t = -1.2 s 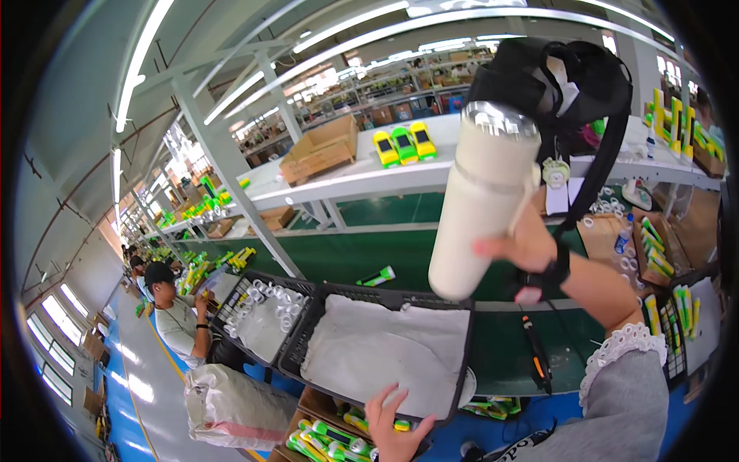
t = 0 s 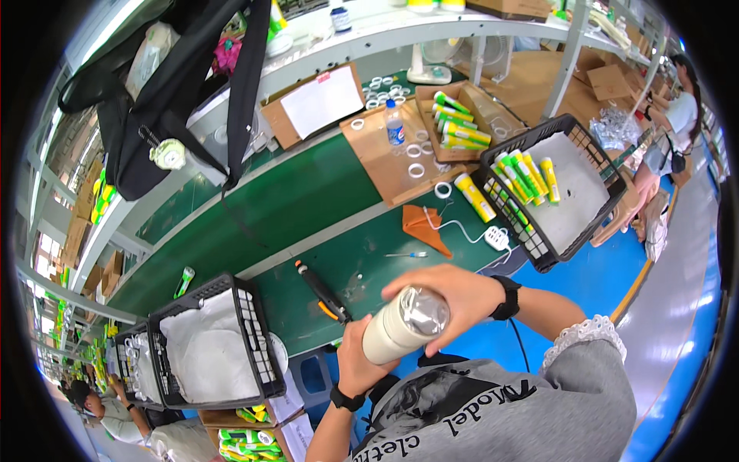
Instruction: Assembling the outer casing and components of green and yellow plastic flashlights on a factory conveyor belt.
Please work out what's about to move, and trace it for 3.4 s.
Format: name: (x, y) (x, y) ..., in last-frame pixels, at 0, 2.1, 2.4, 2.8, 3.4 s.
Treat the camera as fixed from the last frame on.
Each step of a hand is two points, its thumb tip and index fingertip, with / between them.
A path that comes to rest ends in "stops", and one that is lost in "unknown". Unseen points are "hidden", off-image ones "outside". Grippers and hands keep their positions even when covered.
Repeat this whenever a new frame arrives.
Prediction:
cream thermos bottle: (387, 337) (371, 347) (340, 360) (330, 371) (431, 337)
cream and steel thermos lid with loop strap: (418, 314) (407, 283) (425, 251) (409, 277) (428, 297)
left hand: (399, 355)/(369, 318) (393, 367)/(356, 331) (372, 374)/(322, 353) (368, 381)/(317, 366) (446, 359)/(420, 305)
right hand: (427, 352)/(390, 291) (429, 296)/(402, 297) (421, 274)/(426, 238) (409, 289)/(412, 258) (454, 355)/(443, 305)

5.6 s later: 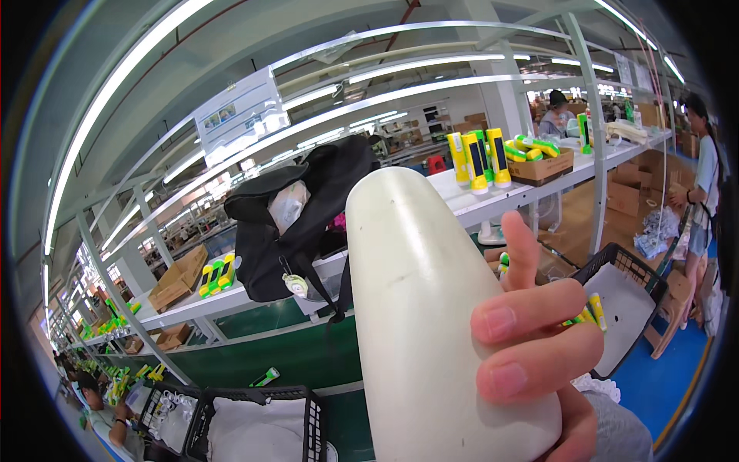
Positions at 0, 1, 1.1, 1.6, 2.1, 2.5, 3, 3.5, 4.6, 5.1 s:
cream thermos bottle: (433, 335) (161, 394) (158, 393) (128, 401) (162, 443) outside outside (508, 461) (519, 434) (505, 430)
cream and steel thermos lid with loop strap: (467, 408) (467, 408) (467, 408) (467, 408) (467, 408) (467, 408) (467, 408) (467, 408) (530, 396) (511, 418)
left hand: outside outside outside outside outside (232, 458)/(297, 445) outside (500, 425)/(499, 399) (539, 411)/(525, 388) (515, 439)/(507, 401)
right hand: (489, 407)/(563, 444) outside outside outside outside/(141, 459) outside outside outside/(504, 447) (508, 450)/(513, 419) (502, 449)/(497, 416)

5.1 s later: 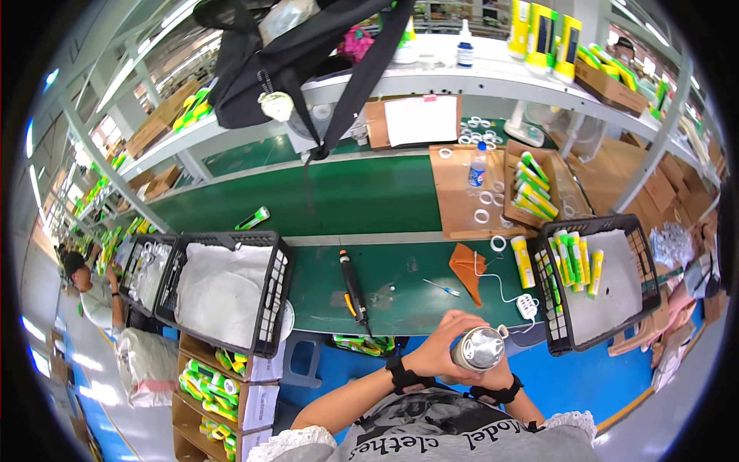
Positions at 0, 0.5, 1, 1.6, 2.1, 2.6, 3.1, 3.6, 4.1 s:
cream thermos bottle: (469, 357) (456, 357) (426, 353) (416, 354) (426, 355) (423, 348) (418, 345) (420, 351) (416, 352)
cream and steel thermos lid with loop strap: (482, 348) (475, 342) (441, 338) (429, 346) (443, 334) (441, 335) (423, 335) (434, 335) (431, 332)
left hand: (476, 377)/(485, 326) (464, 386)/(466, 320) (439, 371)/(420, 315) (425, 372)/(411, 319) (441, 371)/(423, 318) (433, 370)/(421, 320) (425, 365)/(401, 319) (429, 367)/(414, 315) (429, 369)/(410, 317)
right hand: (458, 379)/(467, 335) (450, 382)/(472, 307) (452, 370)/(434, 310) (452, 355)/(421, 337) (447, 352)/(448, 314) (447, 348)/(445, 312) (438, 355)/(413, 326) (437, 354)/(429, 306) (437, 347)/(427, 304)

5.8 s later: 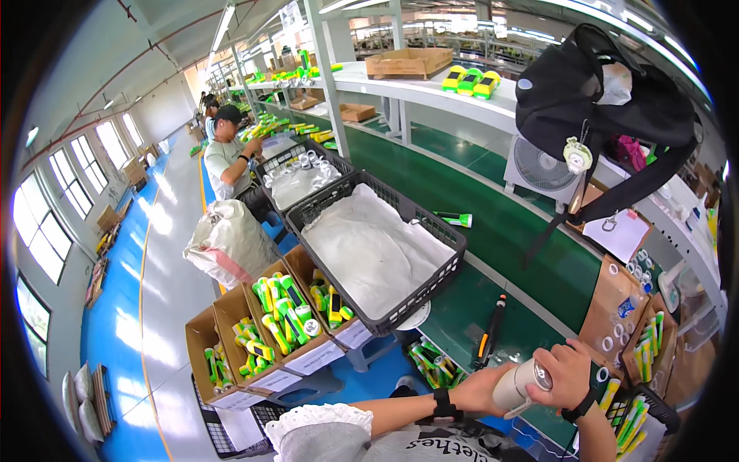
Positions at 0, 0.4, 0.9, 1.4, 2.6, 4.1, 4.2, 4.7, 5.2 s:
cream thermos bottle: (512, 392) (465, 215) (429, 43) (437, 49) (443, 64) stops
cream and steel thermos lid with loop strap: (535, 378) (457, 137) (426, 15) (428, 20) (433, 21) hidden hidden hidden hidden
shallow cardboard tray: (409, 64) (409, 64) (409, 64) (409, 64) (317, 97) (296, 187) stops
left hand: (507, 413)/(522, 372) (486, 228)/(470, 182) (445, 54)/(422, 37) (458, 54)/(437, 42) (302, 134)/(295, 126) (309, 197)/(305, 190) (316, 215)/(313, 209) (344, 180)/(345, 180) (332, 203)/(327, 204)
right hand: (526, 393)/(538, 364) (556, 346)/(576, 307) (534, 352)/(553, 329) (532, 327)/(545, 310) (480, 300)/(491, 283) (460, 329)/(467, 310) (456, 332)/(463, 312) (433, 320)/(436, 309) (419, 288)/(425, 287)

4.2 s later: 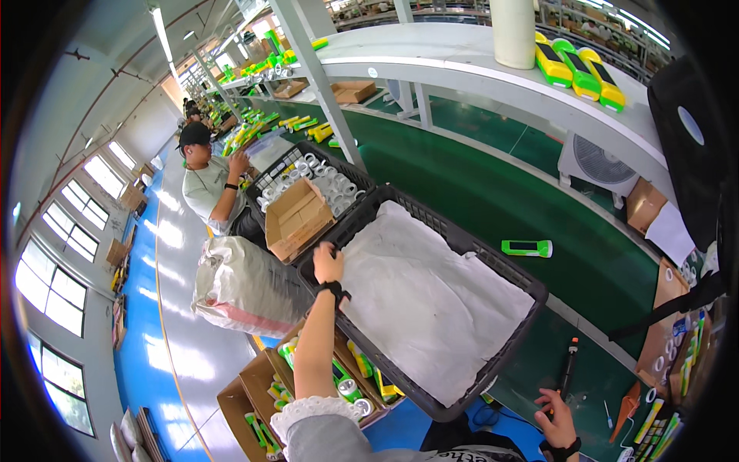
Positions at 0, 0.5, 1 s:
left hand: (337, 255)/(331, 248) (365, 200)/(366, 198) (352, 218)/(345, 220)
right hand: (537, 419)/(545, 393) (512, 404)/(514, 387) (495, 369)/(500, 360)

